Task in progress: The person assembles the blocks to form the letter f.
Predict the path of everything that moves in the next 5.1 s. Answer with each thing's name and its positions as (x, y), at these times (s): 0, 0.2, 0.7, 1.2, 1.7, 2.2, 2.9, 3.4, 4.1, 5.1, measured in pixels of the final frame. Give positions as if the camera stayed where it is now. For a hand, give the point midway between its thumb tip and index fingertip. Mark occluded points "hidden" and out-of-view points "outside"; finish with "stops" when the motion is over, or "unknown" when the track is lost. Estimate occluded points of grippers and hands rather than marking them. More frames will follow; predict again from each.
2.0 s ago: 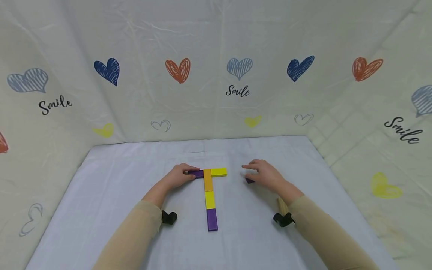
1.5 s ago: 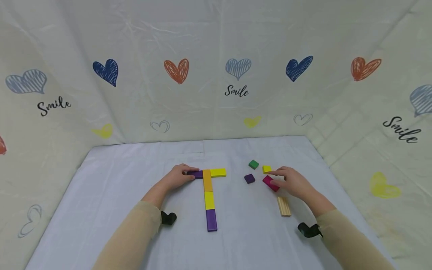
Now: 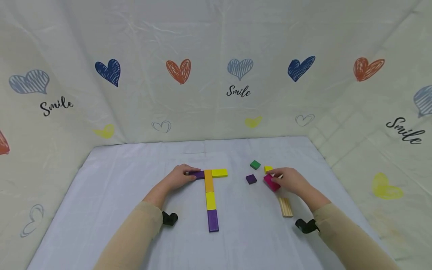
long magenta block: (271, 182) (271, 179) (257, 167) (226, 158) (209, 158) (208, 162) stops
right hand: (276, 179) (275, 174) (262, 162) (232, 153) (214, 154) (213, 158) (213, 160) (213, 161) (213, 161) (241, 166)

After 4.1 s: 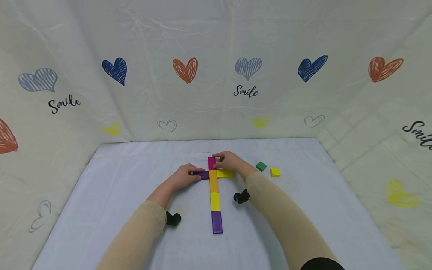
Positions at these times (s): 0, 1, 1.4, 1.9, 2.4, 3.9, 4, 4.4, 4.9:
long natural wood block: (293, 211) (293, 211) (293, 211) (293, 211) (293, 211) (271, 178) (267, 174) (246, 160) (226, 152)
right hand: (219, 162) (247, 167) (275, 179) (294, 200) (294, 211) (278, 171) (274, 167) (254, 154) (235, 146)

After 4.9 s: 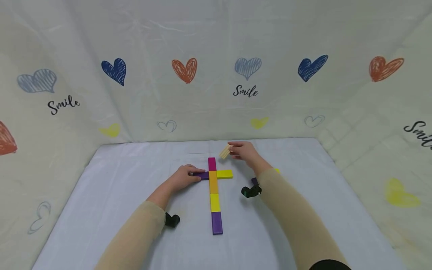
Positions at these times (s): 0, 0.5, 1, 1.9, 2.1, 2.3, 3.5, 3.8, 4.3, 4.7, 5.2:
long natural wood block: (226, 152) (220, 151) (217, 151) stops
right hand: (235, 146) (230, 145) (226, 146) (222, 150) (221, 150) (222, 150) (239, 156) (253, 164) (263, 177) (262, 183) (262, 181)

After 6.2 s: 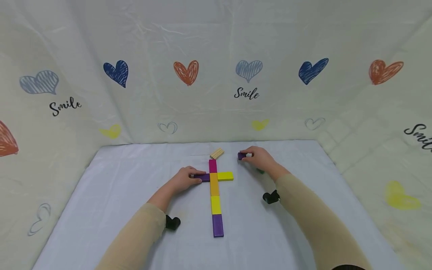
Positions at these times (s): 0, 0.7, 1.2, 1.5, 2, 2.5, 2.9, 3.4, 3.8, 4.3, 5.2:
small purple square block: (242, 156) (231, 150) stops
small green square block: (261, 170) (261, 170) (261, 170) (261, 170) (261, 170) (261, 170) (261, 170) (261, 170) (262, 169) (262, 168) (253, 157)
right hand: (247, 157) (235, 150) (232, 150) (232, 150) (232, 149) (240, 149) (255, 155) (269, 166) (268, 169) (268, 169) (258, 157)

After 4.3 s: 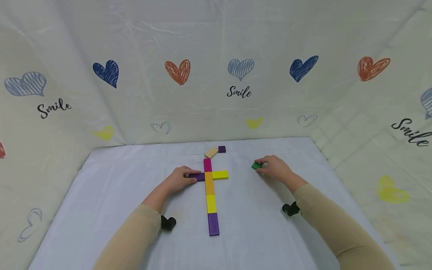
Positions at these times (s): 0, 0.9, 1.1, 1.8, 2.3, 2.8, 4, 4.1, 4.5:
small green square block: (257, 166) (247, 155) (242, 154) (232, 150) stops
right hand: (262, 167) (252, 156) (247, 154) (237, 151) (235, 151) (235, 151) (252, 157) (256, 160) (269, 167)

